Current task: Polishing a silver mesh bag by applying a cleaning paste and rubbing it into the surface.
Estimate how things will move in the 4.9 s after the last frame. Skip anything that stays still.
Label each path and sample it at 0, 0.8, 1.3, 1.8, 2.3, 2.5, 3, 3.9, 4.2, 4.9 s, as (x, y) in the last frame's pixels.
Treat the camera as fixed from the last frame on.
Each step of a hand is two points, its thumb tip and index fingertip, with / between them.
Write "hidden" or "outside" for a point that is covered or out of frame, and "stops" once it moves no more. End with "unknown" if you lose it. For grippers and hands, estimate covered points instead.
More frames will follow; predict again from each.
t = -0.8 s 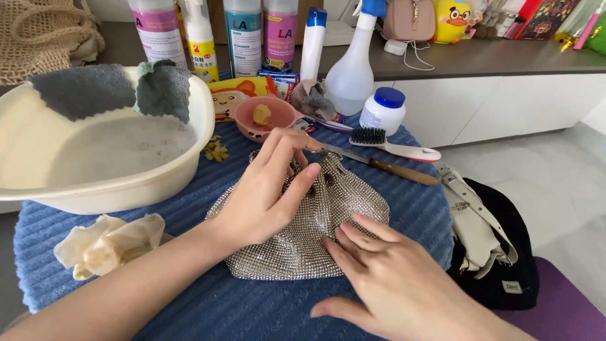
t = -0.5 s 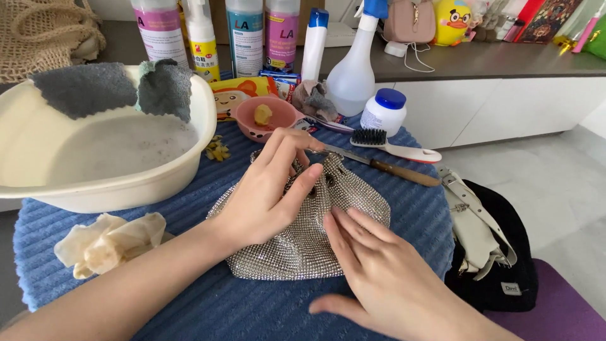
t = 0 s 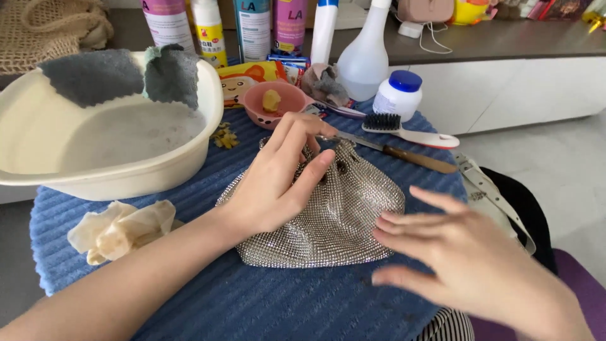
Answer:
left hand: (328, 154)/(334, 135) (328, 156)/(334, 139) (344, 179)/(342, 160) (353, 197)/(356, 182) (356, 196)/(354, 183) (358, 199)/(355, 184) (359, 203)/(363, 198) (351, 189)/(347, 171) (347, 187)/(345, 170) (345, 184)/(340, 164)
right hand: (374, 280)/(372, 246) (378, 282)/(372, 241) (391, 192)/(392, 191) (365, 185)/(350, 168) (372, 188)/(369, 184) (374, 188)/(369, 183) (379, 201)/(372, 188) (383, 223)/(374, 181) (402, 265)/(382, 245) (370, 312)/(361, 225)

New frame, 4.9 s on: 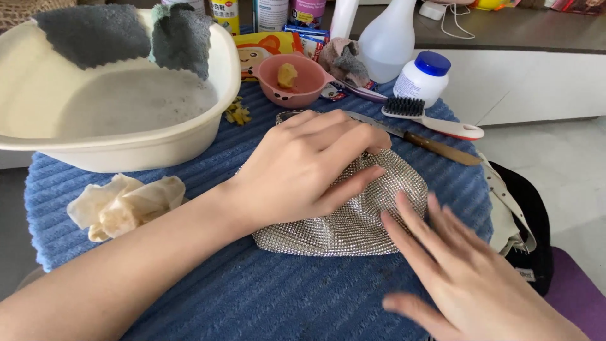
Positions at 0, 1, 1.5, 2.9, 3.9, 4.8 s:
silver rhinestone mesh bag: (331, 197) (334, 198) (333, 196) (342, 196) stops
left hand: (383, 168)/(379, 146) (377, 159)/(377, 141) (377, 158)/(374, 139) (382, 188)/(369, 178) (441, 308)/(397, 225) (284, 260)/(307, 234)
right hand: (386, 303)/(384, 213) (382, 274)/(371, 196) (392, 254)/(388, 183) (443, 168)/(437, 167) (439, 177)/(429, 174) (428, 180)/(419, 177)

